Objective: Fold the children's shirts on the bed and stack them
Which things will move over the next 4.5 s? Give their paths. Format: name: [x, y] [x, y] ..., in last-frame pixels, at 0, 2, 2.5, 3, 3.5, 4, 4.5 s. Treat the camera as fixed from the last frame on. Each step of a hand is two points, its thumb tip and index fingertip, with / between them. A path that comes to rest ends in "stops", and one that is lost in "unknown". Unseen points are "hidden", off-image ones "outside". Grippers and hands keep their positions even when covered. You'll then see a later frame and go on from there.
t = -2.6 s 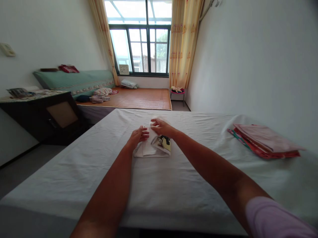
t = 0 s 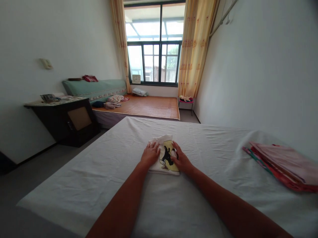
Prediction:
white T-shirt with cartoon print: [164, 156] hidden hidden [204, 139] [168, 160] [169, 158] [149, 144]
light pink shirt: [287, 162] hidden hidden [207, 110] [163, 139] [171, 140] [158, 120]
red shirt with white lettering: [288, 181] [288, 181] [248, 166] [205, 149] [175, 143] [178, 138] [165, 146]
green and pink patterned shirt: [256, 159] hidden hidden [220, 112] [183, 145] [186, 145] [176, 156]
left hand: [160, 149]/[159, 144] [155, 144]/[155, 142] [157, 147]/[158, 145] [153, 139]/[154, 138] [159, 145]/[161, 140] [164, 146]/[163, 150] [141, 125]/[141, 130]

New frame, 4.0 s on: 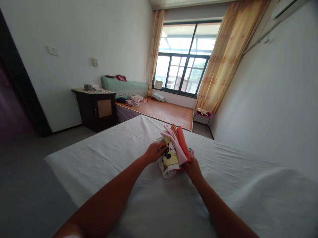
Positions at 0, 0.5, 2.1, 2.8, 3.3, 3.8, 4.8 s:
white T-shirt with cartoon print: [169, 159] [153, 138] [119, 149] stops
light pink shirt: [176, 144] [167, 121] [139, 156] [146, 157] [146, 159] [146, 160] [137, 148]
rust orange shirt: [175, 131] hidden [156, 149] [143, 122] [140, 136] stops
red shirt with white lettering: [184, 145] [168, 148] [167, 161] [177, 125] [173, 146] [172, 151] [184, 130]
green and pink patterned shirt: [190, 152] [177, 159] [196, 168] stops
left hand: [168, 149]/[165, 153] [151, 121]/[149, 126] [154, 137]/[153, 137] [141, 101]/[140, 101] unknown

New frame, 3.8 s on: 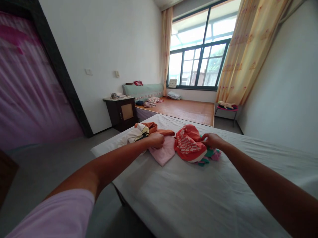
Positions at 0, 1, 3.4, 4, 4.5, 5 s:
white T-shirt with cartoon print: [138, 134] [138, 134] [151, 141] [150, 138] [152, 142] [207, 161]
light pink shirt: [163, 151] [154, 139] [157, 151] [143, 125] [147, 130] [147, 130]
rust orange shirt: [158, 130] [158, 130] [146, 127] [121, 134] stops
red shirt with white lettering: [190, 144] [199, 121] [183, 163] [175, 135] [178, 133] [178, 133]
green and pink patterned shirt: [211, 155] [211, 155] [175, 141] [165, 119] [164, 123] [164, 123]
left hand: [162, 145]/[162, 145] [157, 118]/[156, 118] [154, 136]/[154, 132] [147, 133]/[148, 130] [151, 137]/[150, 136] [211, 144]/[203, 149]
right hand: [200, 144]/[200, 144] [219, 76]/[217, 76] [178, 146]/[183, 133] [172, 122]/[173, 119] [197, 153]/[192, 152] [203, 175]/[203, 154]

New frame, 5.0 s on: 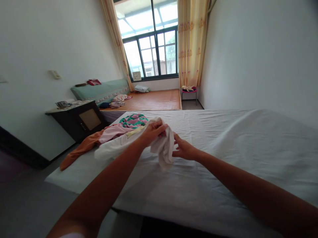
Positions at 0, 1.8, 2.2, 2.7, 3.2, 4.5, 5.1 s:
white T-shirt with cartoon print: [157, 141] hidden [186, 137] [193, 137] [192, 138] [185, 139] [183, 138]
light pink shirt: [113, 133] [113, 133] [115, 138] [122, 138] stops
rust orange shirt: [83, 147] [83, 147] [83, 147] [83, 148] [90, 139] [114, 128] [118, 127]
left hand: [167, 126]/[164, 132] [156, 129]/[157, 129] [134, 131]/[133, 127] [111, 128]/[108, 123] [92, 122]/[94, 122] [136, 129]/[139, 130] [141, 131]/[144, 129]

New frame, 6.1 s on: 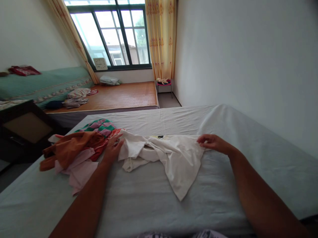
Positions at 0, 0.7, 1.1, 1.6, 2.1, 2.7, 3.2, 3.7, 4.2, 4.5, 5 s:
white T-shirt with cartoon print: [166, 153] [162, 154] [162, 134] [162, 137] [168, 161] [167, 157] [167, 157] [166, 157] [164, 146] stops
red shirt with white lettering: [103, 142] [103, 142] [103, 142] [103, 142] [103, 142] [101, 132] [106, 139] stops
left hand: [124, 140]/[124, 135] [127, 143]/[128, 143] [129, 116]/[129, 114] [138, 157]/[143, 150] [122, 147]/[126, 145] [110, 136]/[110, 129] [128, 135]/[130, 132] [121, 217]/[134, 204] [135, 149]/[139, 148] [134, 142]/[132, 137] [125, 167]/[132, 160]
right hand: [200, 147]/[196, 144] [192, 152]/[191, 151] [192, 118]/[191, 116] [208, 143]/[203, 141] [214, 153]/[212, 153] [212, 148]/[210, 147] [211, 151]/[209, 149] [226, 180]/[214, 170] [208, 140]/[206, 137] [204, 136]/[204, 131] [203, 143]/[202, 144]

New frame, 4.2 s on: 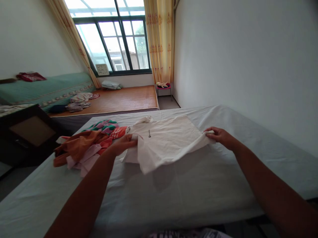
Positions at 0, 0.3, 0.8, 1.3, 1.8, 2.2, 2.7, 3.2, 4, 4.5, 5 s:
left hand: [141, 143]/[144, 143] [139, 138]/[137, 135] [132, 160]/[137, 155] [139, 144]/[140, 140] [140, 140]/[137, 136] [137, 138]/[136, 132] [137, 144]/[138, 142] [130, 143]/[133, 145] [149, 140]/[150, 141] [140, 141]/[143, 137] [159, 149]/[157, 141]
right hand: [206, 135]/[204, 134] [202, 133]/[202, 129] [202, 139]/[201, 140] [205, 143]/[202, 141] [203, 141]/[201, 141] [203, 140]/[201, 140] [202, 140]/[201, 140] [203, 140]/[201, 140] [203, 140]/[201, 140] [202, 140]/[201, 139] [204, 134]/[202, 132]

